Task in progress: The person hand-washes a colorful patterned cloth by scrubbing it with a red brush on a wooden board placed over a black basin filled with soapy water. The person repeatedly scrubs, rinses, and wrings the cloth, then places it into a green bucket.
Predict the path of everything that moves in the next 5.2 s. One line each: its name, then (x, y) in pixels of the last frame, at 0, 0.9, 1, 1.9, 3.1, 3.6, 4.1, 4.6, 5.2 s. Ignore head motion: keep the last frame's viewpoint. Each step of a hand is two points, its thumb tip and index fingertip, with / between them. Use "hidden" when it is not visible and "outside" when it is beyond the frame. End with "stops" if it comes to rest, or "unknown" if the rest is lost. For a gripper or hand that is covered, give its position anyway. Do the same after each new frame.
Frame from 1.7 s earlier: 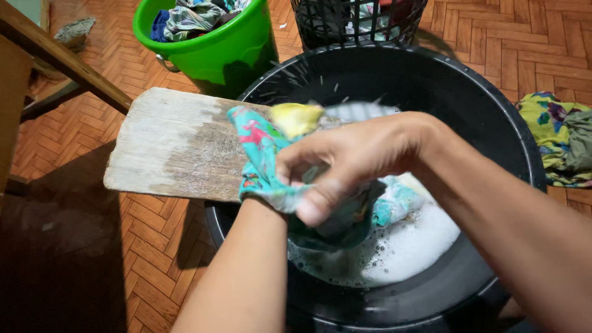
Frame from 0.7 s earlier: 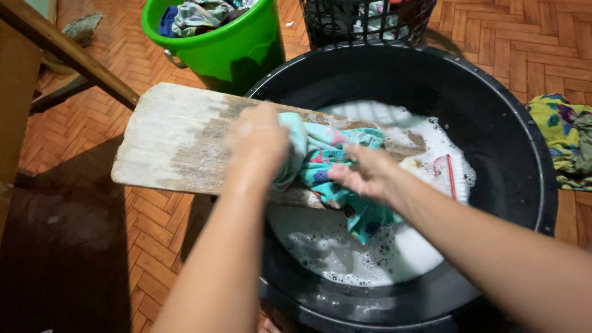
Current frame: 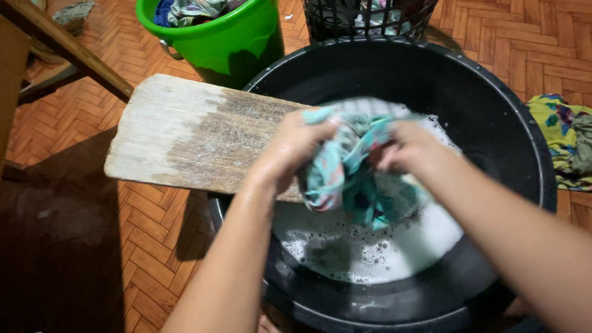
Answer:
teal patterned pants: (352, 165) (315, 137) (306, 125) (315, 156) (342, 158) (341, 173) (333, 131) (323, 165) (313, 114)
left hand: (335, 126)/(341, 127) (304, 75)/(323, 76) (292, 56)/(310, 62) (322, 97)/(332, 100) (355, 153)/(358, 132) (243, 158)/(213, 156) (354, 30)/(357, 26) (365, 134)/(357, 100) outside/(233, 13)
right hand: (365, 127)/(362, 130) (257, 56)/(255, 74) (298, 71)/(301, 57) (306, 109)/(304, 120) (371, 115)/(365, 118) (414, 92)/(402, 101) (382, 106)/(366, 99) (350, 65)/(342, 67) (352, 143)/(341, 106)

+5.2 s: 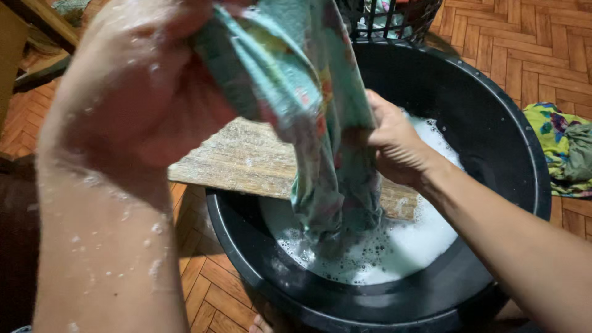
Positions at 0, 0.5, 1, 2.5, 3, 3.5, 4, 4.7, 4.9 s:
teal patterned pants: (319, 111) (318, 150) (316, 167) (344, 157) (316, 163) (327, 160) (350, 162) (295, 165) (293, 165)
red scrub brush: (458, 193) (458, 193) (408, 188) (275, 128) (328, 128) (391, 135) (386, 137) (344, 136) (326, 126)
left hand: outside (213, 72)/(227, 111) (246, 147)/(255, 130) (257, 143)/(252, 118) (255, 142)/(252, 119) (296, 132)/(261, 108) (321, 139)/(321, 133) (236, 132)/(231, 127) (238, 129)/(232, 126)
right hand: (354, 143)/(342, 107) (422, 106)/(419, 95) (416, 178)/(423, 179) (296, 151)/(304, 128) (353, 144)/(357, 137) (405, 148)/(415, 145) (392, 150)/(405, 146) (371, 147)/(383, 130) (356, 133)/(361, 128)

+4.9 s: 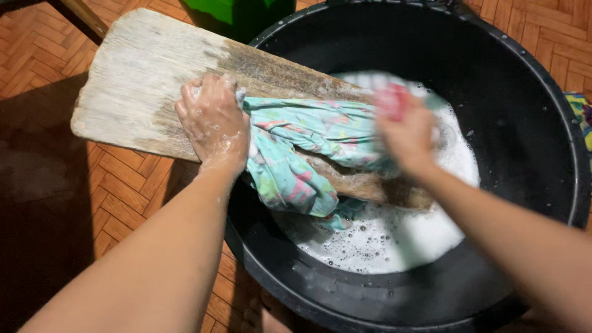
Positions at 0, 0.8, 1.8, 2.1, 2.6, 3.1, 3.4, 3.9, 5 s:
teal patterned pants: (305, 143) (352, 144) (304, 140) (307, 126) (294, 142) (335, 120) (354, 80) (316, 126) (314, 117)
red scrub brush: (392, 105) (275, 108) (417, 127) (405, 231) (374, 242) (500, 129) (499, 103) (424, 120) (375, 111)
left hand: (242, 95)/(235, 90) (236, 102)/(236, 91) (235, 108)/(233, 92) (249, 37)/(236, 20) (257, 99)/(211, 101) (248, 91)/(226, 89) outside (252, 128)/(236, 118) (236, 124)/(240, 116)
right hand: (380, 112)/(385, 106) (281, 128)/(289, 94) (415, 122)/(413, 118) (392, 229)/(374, 208) (354, 229)/(349, 232) (493, 104)/(480, 108) (508, 64)/(504, 62) (417, 110)/(429, 103) (367, 124)/(374, 102)

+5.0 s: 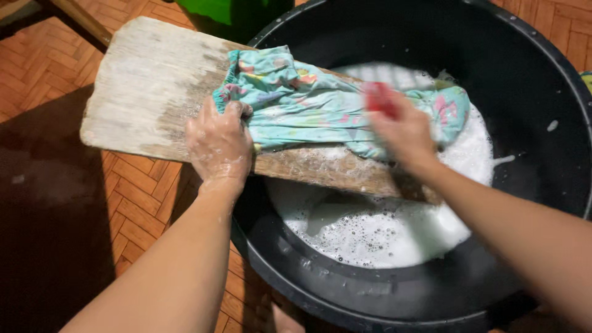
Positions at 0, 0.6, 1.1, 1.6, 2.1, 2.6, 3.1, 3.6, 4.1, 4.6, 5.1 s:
teal patterned pants: (319, 111) (315, 112) (330, 116) (352, 116) (368, 99) (323, 109) (308, 119) (312, 120) (314, 123) (350, 105) (421, 65)
red scrub brush: (380, 102) (364, 102) (443, 98) (421, 77) (437, 72) (466, 86) (428, 100) (366, 108) (447, 132) (530, 177) (530, 177)
left hand: (241, 121)/(245, 113) (243, 122)/(247, 115) (254, 115)/(244, 98) (356, 122)/(348, 89) (371, 42)/(367, 41) (269, 130)/(281, 127) (262, 139)/(268, 143) (268, 140)/(270, 145) (279, 140)/(276, 138) (345, 121)/(327, 79) (261, 102)/(268, 79)
right hand: (373, 115)/(380, 93) (356, 118)/(359, 93) (413, 143)/(414, 119) (400, 109)/(408, 106) (403, 110)/(409, 96) (443, 91)/(478, 60) (410, 99)/(426, 91) (350, 115)/(355, 100) (418, 130)/(450, 107) (353, 72)/(348, 78) outside

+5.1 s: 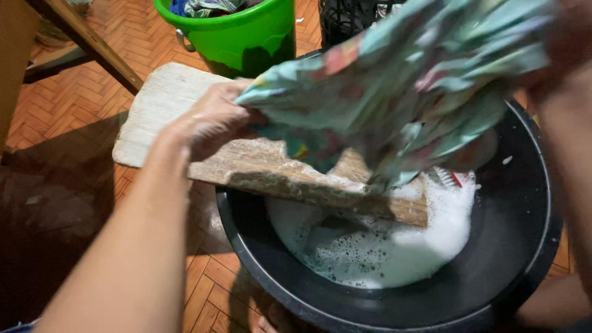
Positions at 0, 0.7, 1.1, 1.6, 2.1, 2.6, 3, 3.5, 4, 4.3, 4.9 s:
teal patterned pants: (388, 97) (306, 175) (318, 167) (317, 174) (287, 175) (331, 161) (305, 163) (299, 163) (319, 165) (325, 173) (309, 160)
red scrub brush: (449, 177) (449, 177) (449, 177) (427, 161) (272, 129) (250, 119) (373, 137) (351, 130) (404, 121) (365, 87) (387, 104)
left hand: (264, 123)/(271, 106) (261, 120)/(269, 128) (239, 116)/(236, 115) (284, 129)/(260, 112) (231, 125)/(221, 118) (230, 120)/(219, 120) (228, 124)/(218, 125) (228, 124)/(218, 122) (266, 123)/(250, 102) (365, 144)/(351, 116) (351, 95)/(343, 102)
right hand: (467, 16)/(448, 23) (341, 223)/(341, 230) (432, 133)/(424, 130) (424, 150)/(436, 145) (285, 150)/(285, 125) (281, 143)/(282, 124) (394, 146)/(399, 135) (369, 150)/(375, 135) (392, 150)/(399, 147) (387, 128)/(387, 126) (396, 140)/(399, 144)

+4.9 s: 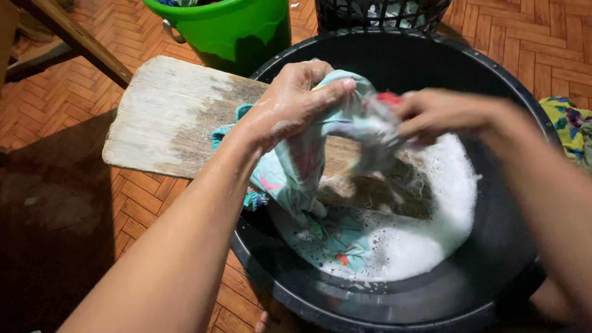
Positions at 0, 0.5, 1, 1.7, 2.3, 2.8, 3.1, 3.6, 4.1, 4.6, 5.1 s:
teal patterned pants: (305, 157) (295, 165) (301, 163) (297, 164) (302, 161) (298, 158) (291, 163) (309, 136) (322, 135) (315, 70) (336, 58)
red scrub brush: (388, 104) (336, 111) (387, 119) (327, 107) (418, 146) (370, 254) (370, 254) (473, 125) (420, 129) (433, 72) (436, 32)
left hand: (348, 88)/(340, 95) (290, 145)/(279, 142) (291, 141)/(281, 142) (292, 140)/(280, 144) (299, 129)/(287, 125) (281, 125)/(239, 102) (248, 145)/(228, 126) (246, 116)/(215, 117) (334, 114)/(318, 121) (290, 70)/(278, 74) (273, 87)/(261, 86)
right hand: (397, 133)/(399, 137) (327, 128)/(335, 103) (369, 119)/(384, 103) (326, 119)/(334, 104) (401, 125)/(393, 131) (345, 251)/(350, 228) (343, 250)/(339, 242) (446, 106)/(442, 102) (406, 140)/(403, 106) (399, 106)/(407, 91) (418, 64)/(422, 54)

